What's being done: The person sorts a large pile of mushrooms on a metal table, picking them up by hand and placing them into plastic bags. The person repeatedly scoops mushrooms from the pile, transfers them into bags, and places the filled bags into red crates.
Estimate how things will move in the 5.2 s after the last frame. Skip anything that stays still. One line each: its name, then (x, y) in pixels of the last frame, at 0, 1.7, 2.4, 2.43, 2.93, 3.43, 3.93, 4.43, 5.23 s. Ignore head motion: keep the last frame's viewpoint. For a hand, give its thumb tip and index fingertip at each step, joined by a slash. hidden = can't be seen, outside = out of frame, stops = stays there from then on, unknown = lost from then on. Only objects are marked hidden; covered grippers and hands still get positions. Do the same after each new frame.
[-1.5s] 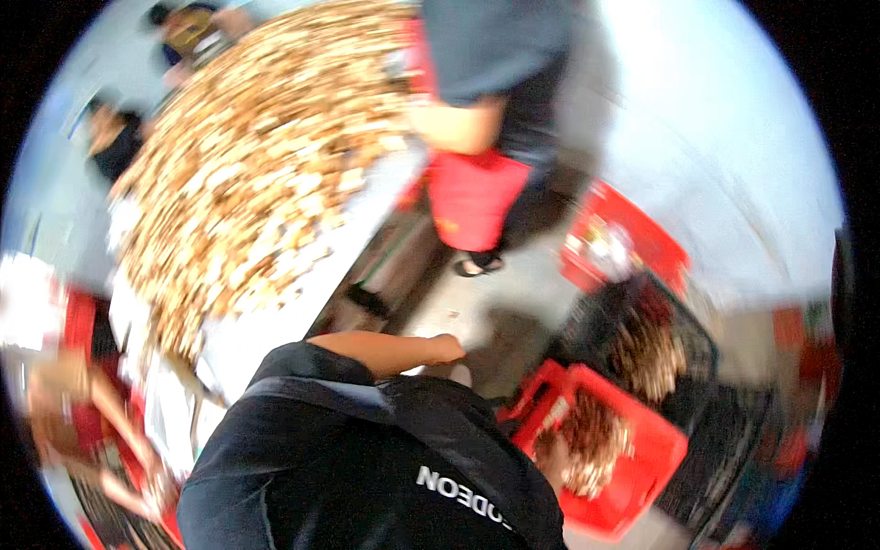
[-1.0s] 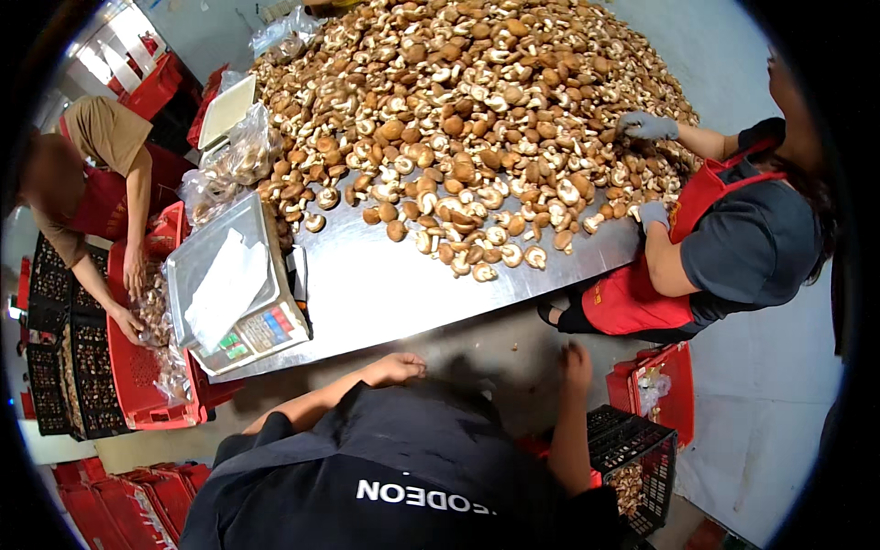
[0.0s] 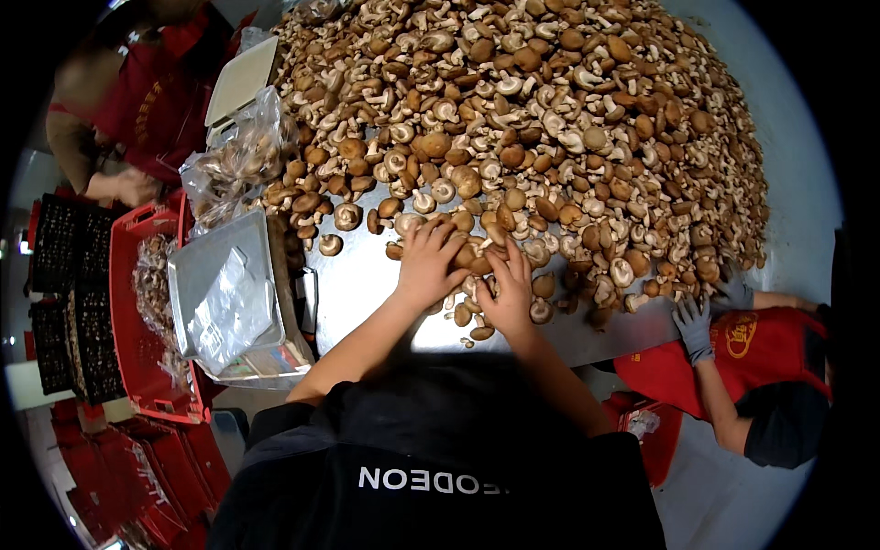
clear plastic bag: (228, 305) (228, 305) (228, 305) (228, 305) (228, 305) (227, 312) (238, 303) (282, 279) (359, 286)
bunch of brown mushrooms: (473, 256) (463, 290) (454, 280) (454, 280) (432, 273) (449, 278) (430, 270) hidden hidden
left hand: (464, 273)/(464, 239) (403, 368)/(405, 346) (381, 312)/(378, 295) (384, 308)/(382, 294) (398, 305)/(405, 291) (247, 277)/(238, 263) (238, 314)/(236, 315) (283, 311)/(276, 308) (371, 315)/(364, 299)
right hand: (481, 282)/(488, 255) (435, 321)/(422, 318) (498, 245)/(500, 226) (506, 232)/(509, 215) (425, 245)/(430, 208) (417, 353)/(403, 334) (442, 287)/(438, 269) (339, 303)/(327, 254) (384, 305)/(388, 289)

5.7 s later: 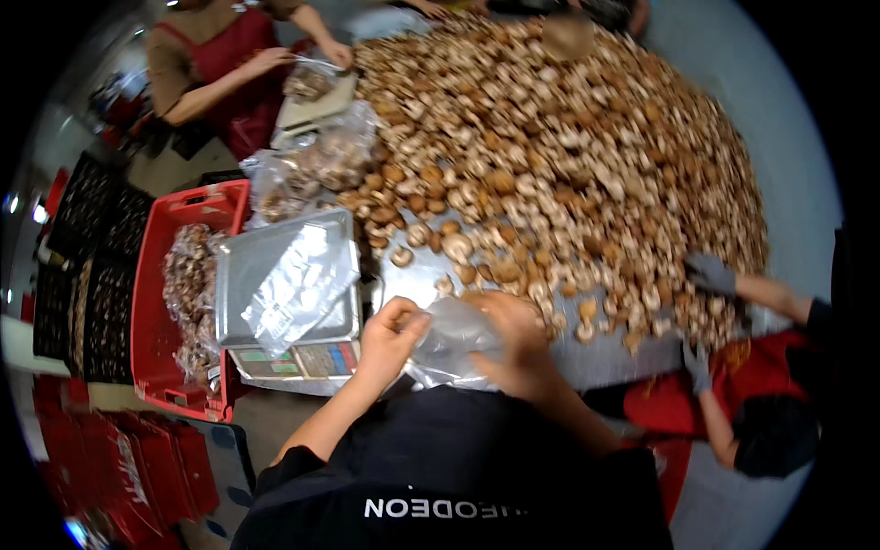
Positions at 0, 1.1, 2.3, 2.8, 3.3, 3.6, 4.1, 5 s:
clear plastic bag: (451, 344) (538, 373) (519, 304) (513, 335) (514, 333) (515, 295) (461, 299) (356, 143)
bunch of brown mushrooms: hidden (513, 315) (517, 311) (513, 339) (514, 341) (512, 296) (459, 290) (358, 151)
left hand: (430, 321)/(424, 319) (489, 355)/(493, 356) (515, 284)/(513, 274) (484, 328)/(484, 313) (507, 272)/(505, 266) (459, 296)/(460, 291) (467, 321)/(469, 287) (402, 205)/(390, 189)
right hand: (489, 339)/(493, 310) (578, 399)/(587, 377) (538, 280)/(555, 269) (544, 360)/(539, 325) (579, 339)/(573, 327) (585, 329)/(602, 295) (457, 316)/(455, 301) (565, 344)/(571, 334)

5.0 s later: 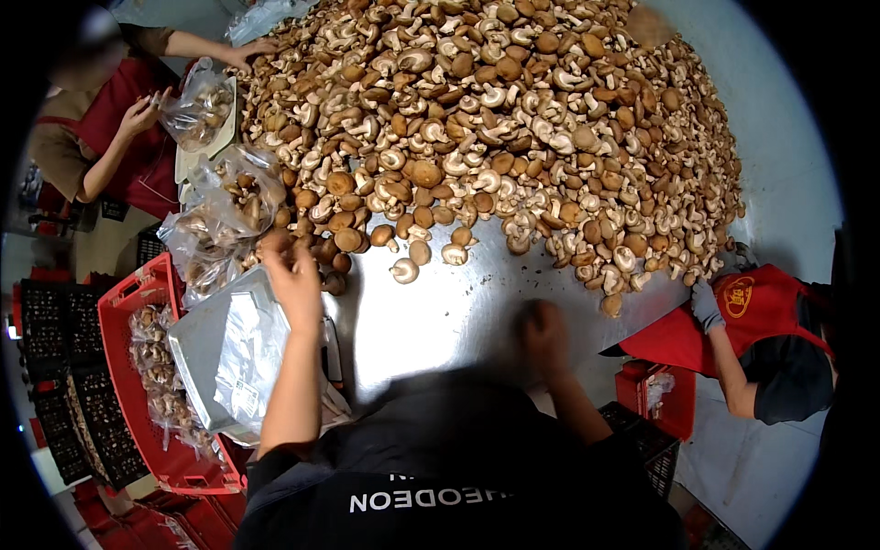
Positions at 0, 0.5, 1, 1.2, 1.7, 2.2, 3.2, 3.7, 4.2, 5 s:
brown-capped mushroom: hidden hidden hidden hidden hidden (388, 334) (374, 296) (375, 311) stops
left hand: (303, 250)/(285, 237) (476, 303)/(492, 289) (438, 232)/(449, 209) (379, 217)/(376, 193) (392, 260)/(384, 234) (441, 357)/(451, 345) (376, 311)/(373, 281) (401, 442)/(400, 433) (394, 472)/(388, 462) (495, 468)/(513, 450)
right hand: (533, 322)/(536, 308) (495, 238)/(505, 218) (439, 264)/(438, 260) (409, 304)/(398, 288) (516, 381)/(506, 368) (539, 368)/(539, 362) (412, 314)/(402, 293) (464, 286)/(453, 272) (489, 294)/(483, 277) (420, 403)/(381, 423)

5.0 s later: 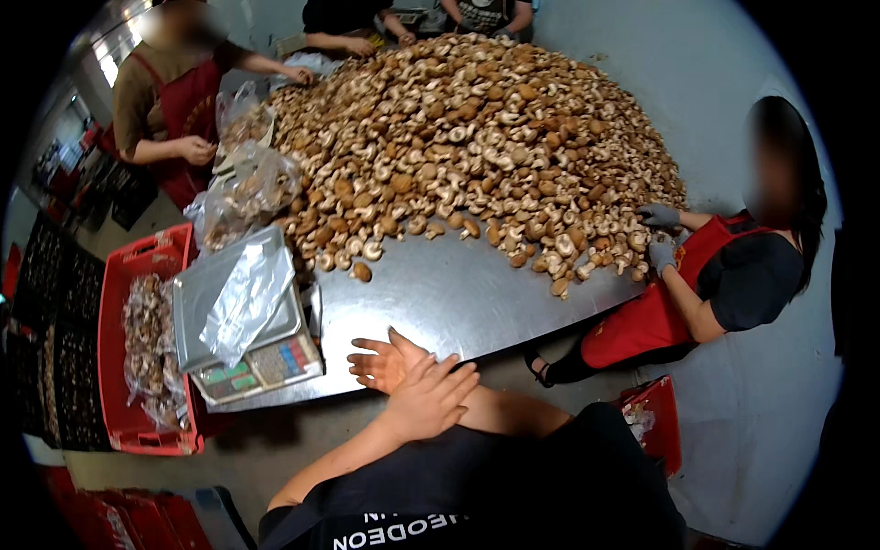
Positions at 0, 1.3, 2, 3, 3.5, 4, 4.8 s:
handful of shiitake mushrooms: hidden hidden hidden hidden hidden (439, 181) (425, 253)
left hand: (456, 400)/(472, 372) (702, 145)/(695, 73) (658, 133)/(656, 68) (621, 88)/(614, 39) (427, 249)/(430, 237) (444, 205)/(439, 192) (419, 280)/(416, 253)
right hand: (389, 333)/(352, 346) (578, 297)/(576, 287) (589, 115)/(596, 100) (573, 134)/(579, 117) (560, 178)/(559, 155) (453, 175)/(454, 157) (431, 270)/(423, 258)

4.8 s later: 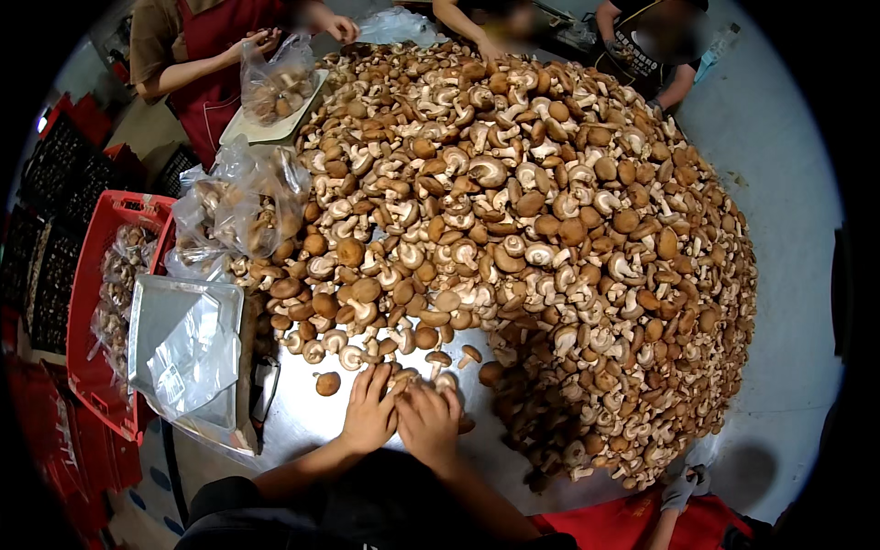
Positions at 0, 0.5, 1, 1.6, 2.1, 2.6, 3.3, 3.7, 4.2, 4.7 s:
handful of shiitake mushrooms: (413, 388) (419, 400) (419, 401) (421, 406) (422, 406) (446, 410) (440, 412) (423, 413) (400, 405) (372, 403)
left hand: (394, 409)/(404, 381) (394, 418)/(405, 399) (392, 431)/(403, 403) (408, 435)/(411, 415) (402, 410)/(409, 404) (438, 411)/(448, 393) (442, 419)/(443, 391) (419, 387)/(427, 394) (395, 384)/(407, 381) (369, 379)/(383, 365)
right hand: (408, 418)/(404, 402) (464, 333)/(475, 312) (451, 334)/(465, 318) (485, 372)/(489, 359) (459, 386)/(462, 369) (463, 412)/(460, 397) (456, 417)/(463, 391) (453, 329)/(453, 302) (447, 412)/(446, 395) (395, 320)/(402, 296)

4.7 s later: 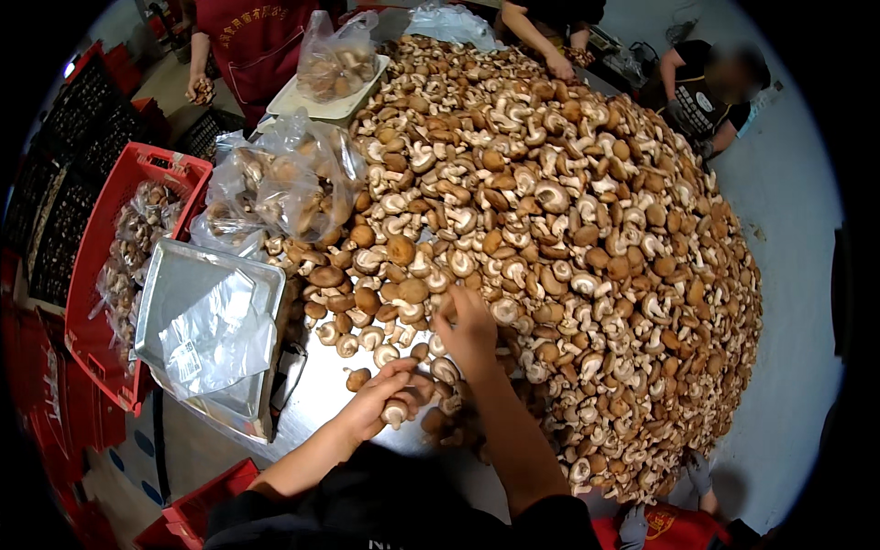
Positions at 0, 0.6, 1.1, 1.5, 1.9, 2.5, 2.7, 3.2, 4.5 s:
handful of shiitake mushrooms: (403, 403) (408, 420) (387, 431) (374, 428) (426, 424) (431, 299) (438, 351) (411, 357) (389, 429)
left hand: (404, 378)/(417, 366) (411, 401)/(431, 399) (383, 399)/(402, 416) (370, 390)/(399, 422) (434, 413)/(454, 419) (427, 269)/(439, 257) (431, 338)/(439, 314) (409, 331)/(443, 323) (387, 406)/(419, 419)
right hand: (436, 323)/(447, 300) (455, 319)/(465, 283) (439, 378)/(443, 355) (426, 388)/(438, 363) (476, 345)/(483, 326) (451, 308)/(453, 284) (439, 374)/(443, 351) (570, 259)/(579, 236) (449, 408)/(460, 385)

